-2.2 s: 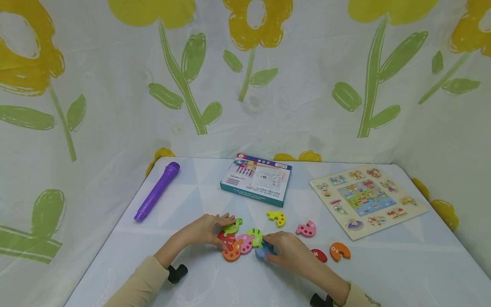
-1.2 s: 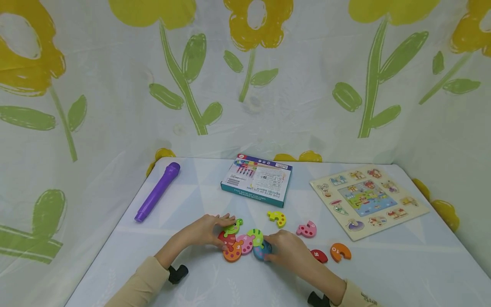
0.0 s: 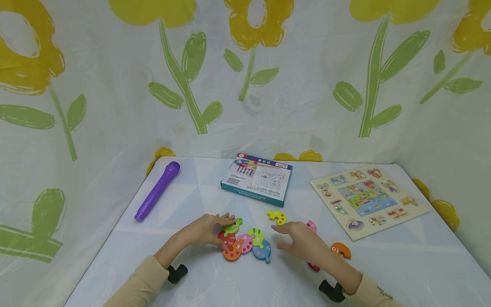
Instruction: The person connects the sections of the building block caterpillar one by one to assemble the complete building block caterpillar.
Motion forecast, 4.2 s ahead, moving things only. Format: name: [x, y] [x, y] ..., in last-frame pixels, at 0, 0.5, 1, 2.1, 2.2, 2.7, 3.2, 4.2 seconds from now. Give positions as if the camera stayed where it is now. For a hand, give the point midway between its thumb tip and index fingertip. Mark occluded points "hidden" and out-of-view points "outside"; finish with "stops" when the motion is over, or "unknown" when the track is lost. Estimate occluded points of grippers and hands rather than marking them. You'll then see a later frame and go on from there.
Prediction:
blue caterpillar block: [262, 250] [262, 250] [262, 247] [262, 243] [262, 242] stops
yellow caterpillar block: [278, 217] [278, 217] [278, 219] [279, 222] [278, 221] [279, 223] [280, 224] [284, 231]
right hand: [272, 240] [277, 230] [278, 222] [277, 224] [278, 225] [275, 226] [276, 227] [280, 232]

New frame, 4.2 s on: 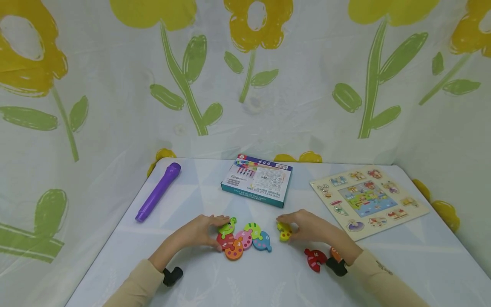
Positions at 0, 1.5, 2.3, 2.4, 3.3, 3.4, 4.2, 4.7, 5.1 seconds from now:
yellow caterpillar block: [284, 232] [274, 245] stops
right hand: [280, 232] [271, 246] [270, 246] [269, 247] [270, 247] [271, 247] [292, 238] [301, 246] [313, 258]

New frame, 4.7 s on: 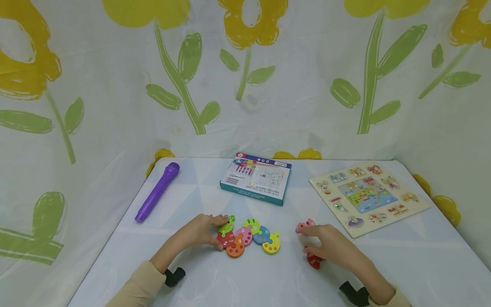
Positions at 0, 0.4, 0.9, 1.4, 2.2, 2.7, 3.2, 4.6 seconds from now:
red caterpillar block: [314, 258] [314, 258] [314, 257] [313, 260] [314, 262] [308, 261] [304, 261] [295, 244]
right hand: [300, 244] [313, 255] [318, 263] [323, 270] [313, 259] [308, 261] [302, 263] [293, 249]

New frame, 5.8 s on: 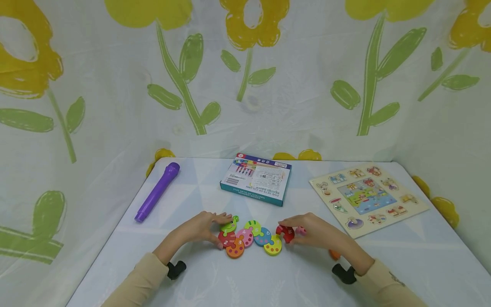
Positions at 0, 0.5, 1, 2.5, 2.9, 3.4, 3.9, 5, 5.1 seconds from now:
right hand: [283, 236] [280, 236] [277, 236] [292, 237] [301, 238] [311, 239] [305, 232] [297, 227] [298, 227]

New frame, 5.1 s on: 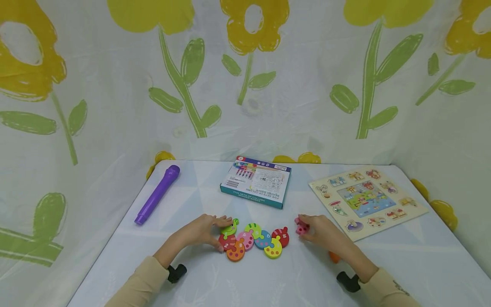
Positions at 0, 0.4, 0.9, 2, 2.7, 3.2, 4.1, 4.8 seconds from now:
pink caterpillar block: [302, 226] [301, 225] [297, 226] [289, 227] stops
right hand: [298, 230] [298, 229] [294, 230] [285, 230] [286, 231] [295, 233] [324, 244] [341, 258]

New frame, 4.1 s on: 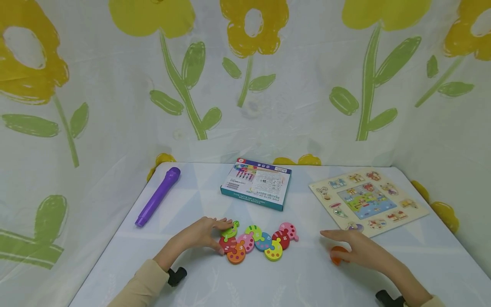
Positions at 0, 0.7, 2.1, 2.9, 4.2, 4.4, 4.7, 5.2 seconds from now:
orange caterpillar tail block: [338, 254] [339, 255] [333, 260] [327, 256] [316, 250] [312, 246] [307, 241] [303, 239]
right hand: [324, 246] [341, 260] [333, 261] [321, 260] [316, 253] [311, 248] [306, 243] [301, 241]

